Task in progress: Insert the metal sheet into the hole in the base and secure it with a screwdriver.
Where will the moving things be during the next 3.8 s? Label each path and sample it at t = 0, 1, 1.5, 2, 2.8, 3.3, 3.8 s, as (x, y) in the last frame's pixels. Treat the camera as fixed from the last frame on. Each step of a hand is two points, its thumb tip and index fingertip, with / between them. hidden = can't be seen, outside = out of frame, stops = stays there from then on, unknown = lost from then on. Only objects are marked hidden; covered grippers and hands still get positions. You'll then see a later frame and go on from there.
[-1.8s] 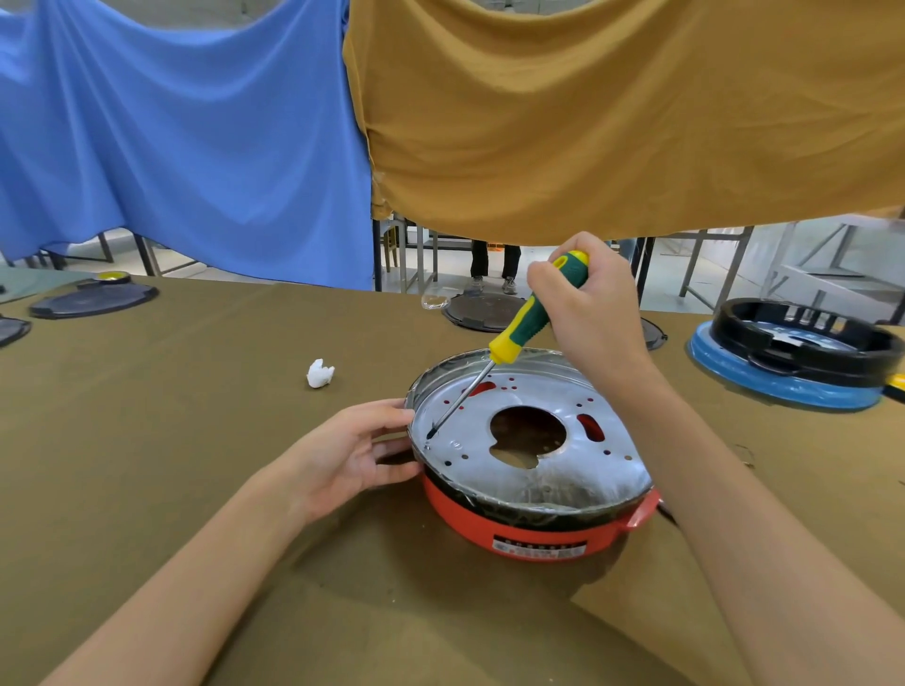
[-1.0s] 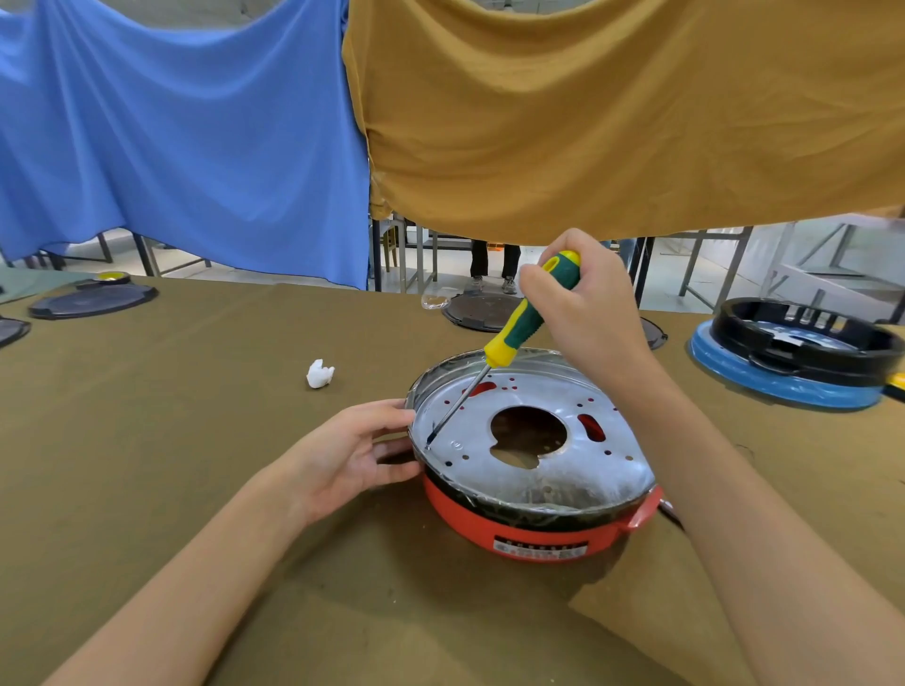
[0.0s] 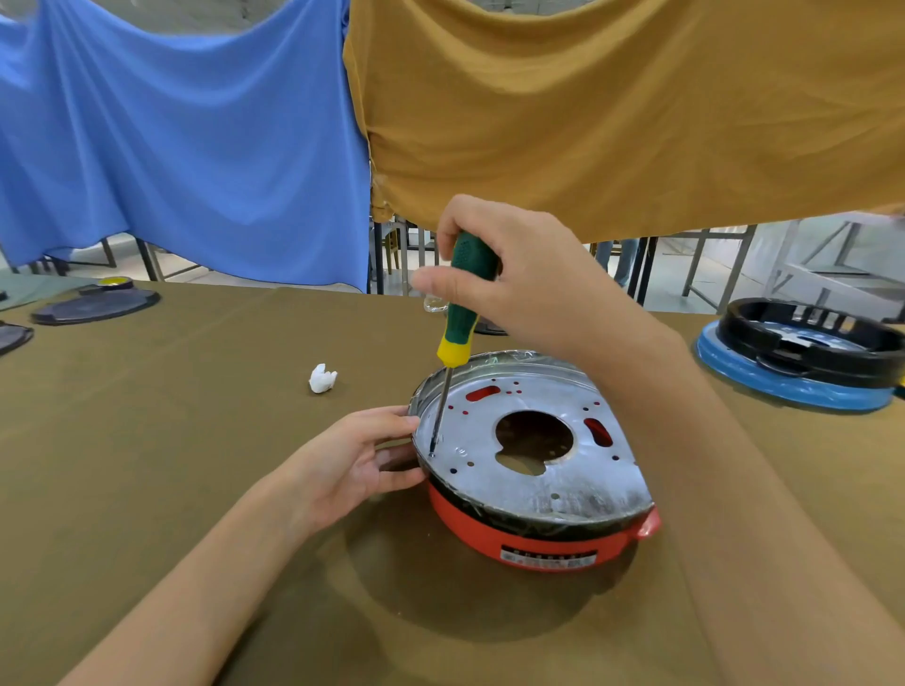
left hand: (422, 429)/(444, 416) (419, 432)/(438, 422) (419, 433)/(429, 435) stops
right hand: (416, 267)/(448, 263) (444, 250)/(432, 227) (451, 262)/(437, 246) (435, 252)/(438, 235) (473, 235)/(448, 230) (467, 247)/(441, 226) (464, 256)/(442, 233)

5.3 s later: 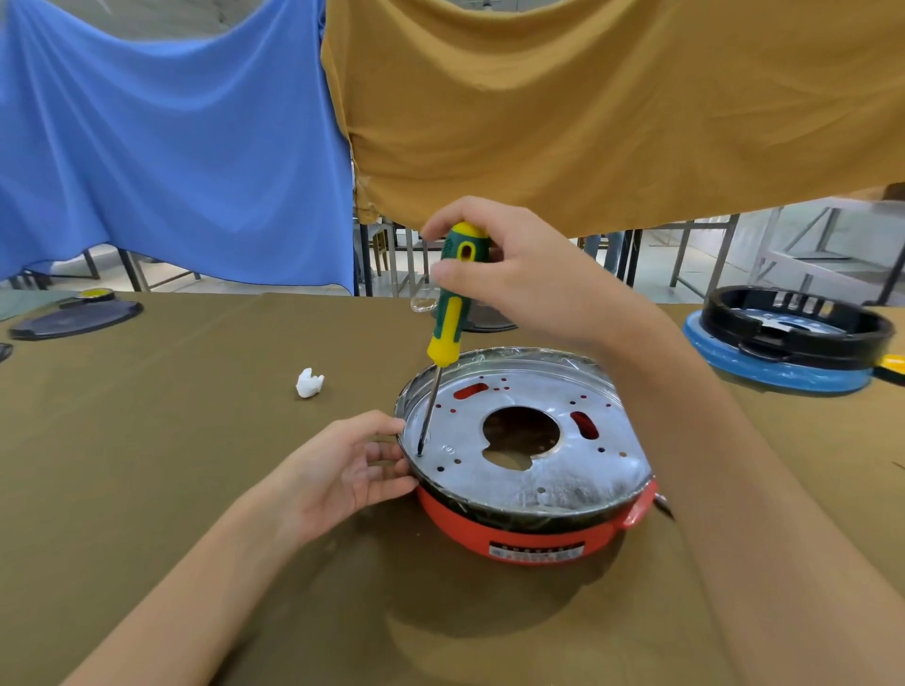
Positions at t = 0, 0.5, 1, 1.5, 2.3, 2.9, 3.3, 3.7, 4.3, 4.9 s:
green and yellow screwdriver: (448, 331) (457, 332) (426, 330) (432, 329) (475, 257) (668, 351) (654, 369) (652, 376) (635, 320) (651, 336)
red round base with perforated metal plate: (523, 453) (523, 453) (521, 454) (523, 454) (524, 452) (505, 441) (482, 468) (500, 455) (502, 431) (492, 448)
left hand: (406, 431)/(422, 436) (409, 431)/(424, 435) (409, 429)/(423, 435) (408, 430)/(422, 436) (416, 438)/(427, 441) (403, 427)/(416, 430) (379, 409)/(384, 423) (394, 426)/(412, 435) (416, 430)/(419, 403) (382, 426)/(378, 429)
right hand: (433, 265)/(423, 244) (445, 257)/(443, 252) (386, 245)/(408, 249) (395, 240)/(433, 252) (479, 189)/(498, 178) (656, 363)/(657, 372) (610, 390)/(621, 410) (605, 405)/(616, 413) (587, 366)/(604, 350) (617, 372)/(629, 369)

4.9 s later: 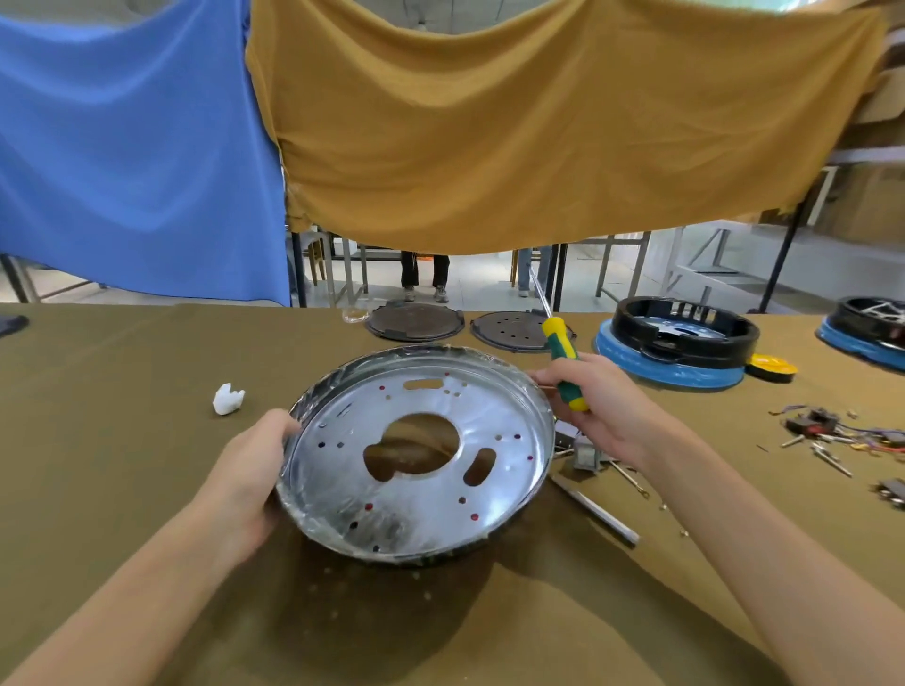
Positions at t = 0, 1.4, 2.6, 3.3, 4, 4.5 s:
green and yellow screwdriver: (559, 342) (575, 362) (564, 372) (592, 337) (585, 339) (565, 370)
red round base with perforated metal plate: (416, 454) (430, 462) (434, 472) (431, 442) (422, 447) (416, 465)
left hand: (303, 439)/(298, 442) (314, 420)/(337, 421) (324, 455)/(356, 429) (319, 447)/(342, 377) (299, 452)/(331, 374) (318, 450)/(352, 424)
right hand: (531, 376)/(541, 373) (526, 388)/(545, 401) (540, 426)/(551, 410) (542, 393)/(559, 386) (535, 392)/(552, 388) (542, 373)/(541, 401)

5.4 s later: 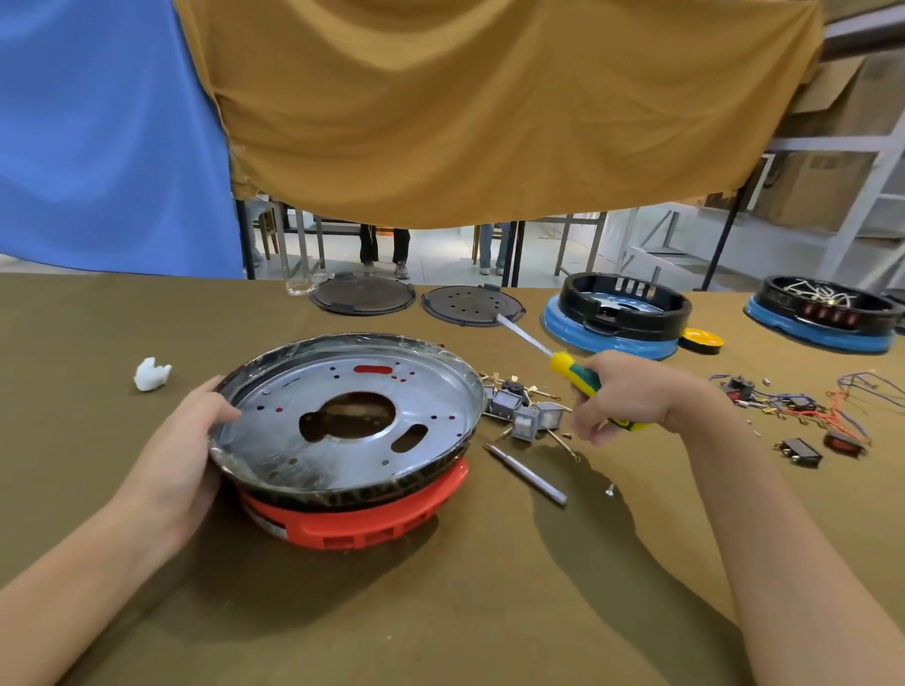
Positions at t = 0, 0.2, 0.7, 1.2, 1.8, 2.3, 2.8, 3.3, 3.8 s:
green and yellow screwdriver: (568, 369) (538, 309) (415, 331) (404, 340) (410, 332) (299, 354) (294, 362) (291, 378) (285, 378)
red round base with perforated metal plate: (351, 436) (354, 437) (325, 444) (325, 444) (325, 444) (345, 430) (365, 402) (370, 407) (364, 410)
small silver screw: hidden hidden hidden hidden (360, 420) (334, 443) (308, 467) (311, 478) hidden
left hand: (242, 419)/(267, 375) (233, 379)/(208, 326) (353, 403)/(361, 373) (345, 414)/(331, 410) (254, 504)/(264, 426) (249, 472)/(251, 475) (240, 424)/(259, 454) (234, 433)/(263, 456) (234, 433)/(262, 453)
right hand: (578, 433)/(582, 412) (489, 353)/(518, 344) (354, 405)/(396, 386) (333, 425)/(387, 395) (368, 429)/(400, 388) (310, 446)/(319, 405) (317, 459)/(325, 415) (316, 464)/(328, 425) (308, 470)/(317, 427)

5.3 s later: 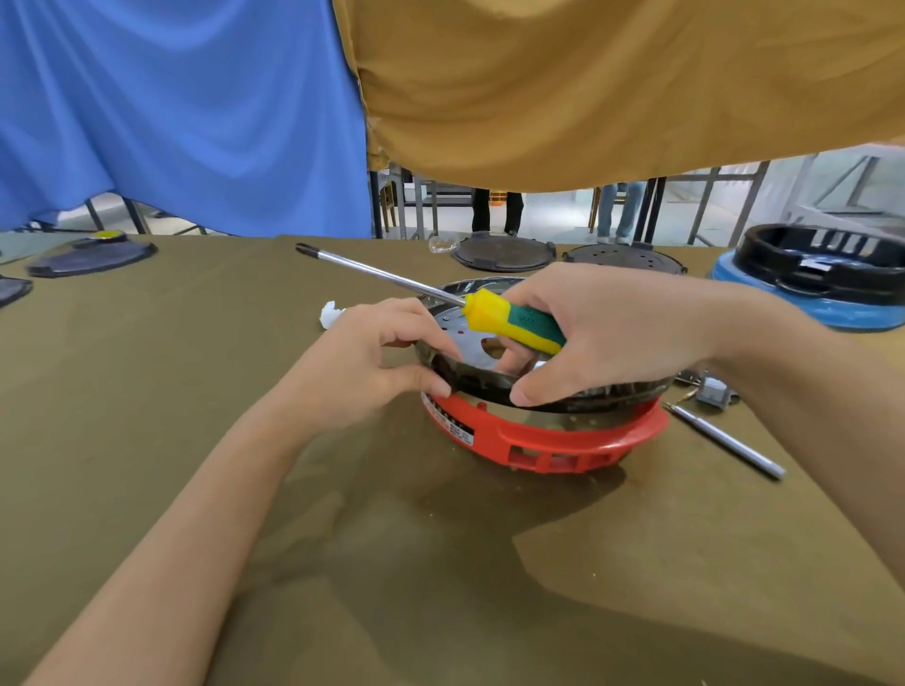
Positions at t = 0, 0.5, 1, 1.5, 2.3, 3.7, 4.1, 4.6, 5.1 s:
green and yellow screwdriver: (488, 311) (479, 335) (466, 360) (506, 327) (722, 296) (754, 359) (752, 364) (747, 372) (613, 259)
red round base with perforated metal plate: (544, 385) (536, 385) (530, 384) (533, 376) (532, 373) (547, 409) (554, 408) (553, 415) (552, 418)
left hand: (449, 391)/(464, 364) (437, 394)/(450, 376) (439, 404)/(446, 391) (461, 422)/(464, 402) (441, 356)/(446, 355) (432, 337)/(452, 336) (436, 342)/(474, 344) (433, 341)/(465, 354) (427, 353)/(456, 350)
right hand: (501, 387)/(501, 355) (488, 397)/(517, 376) (483, 408)/(505, 392) (490, 397)/(530, 382) (655, 323)/(658, 327) (694, 368)/(688, 388) (692, 373)/(682, 393) (685, 378)/(677, 413) (626, 275)/(622, 284)

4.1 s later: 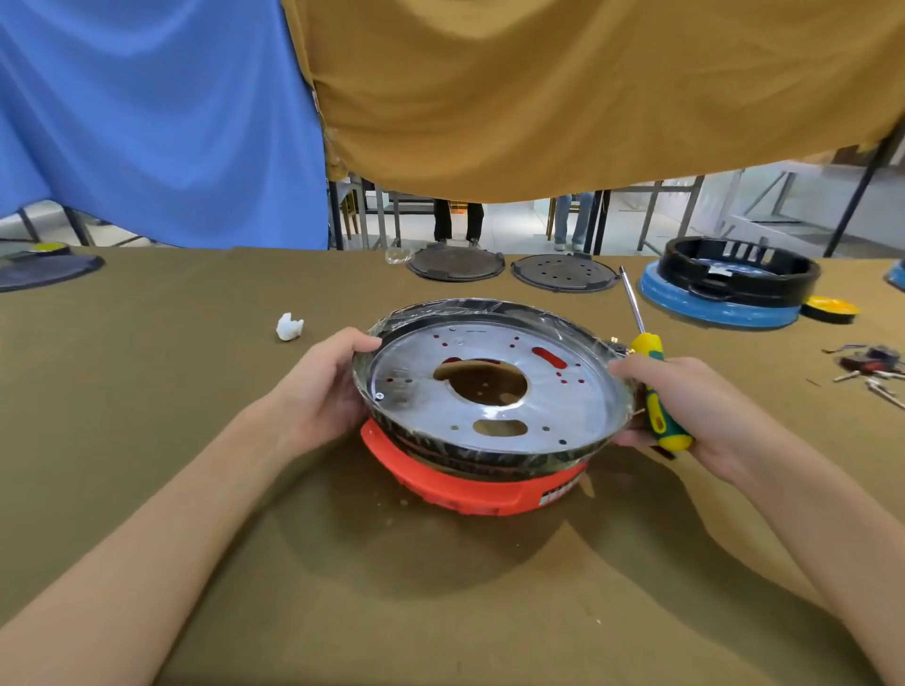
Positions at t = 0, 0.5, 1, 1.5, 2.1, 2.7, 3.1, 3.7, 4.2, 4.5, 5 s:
green and yellow screwdriver: (649, 361) (644, 368) (528, 275) (473, 245) (450, 269) (442, 277) (442, 277) (381, 266) (380, 266) (392, 266) (384, 267)
left hand: (382, 349)/(418, 350) (381, 349)/(410, 360) (376, 360)/(404, 356) (387, 358)/(399, 366) (385, 353)/(409, 366) (386, 354)/(408, 368) (387, 354)/(408, 367) (388, 357)/(403, 366) (390, 356)/(407, 371) (388, 357)/(400, 366) (389, 357)/(407, 376)
right hand: (603, 370)/(597, 387) (596, 374)/(592, 404) (537, 288)/(537, 296) (472, 179)/(505, 185) (441, 206)/(467, 205) (433, 214)/(458, 215) (433, 214)/(459, 214) (357, 214)/(347, 183) (357, 189)/(332, 158) (357, 175)/(374, 161) (360, 170)/(358, 174)

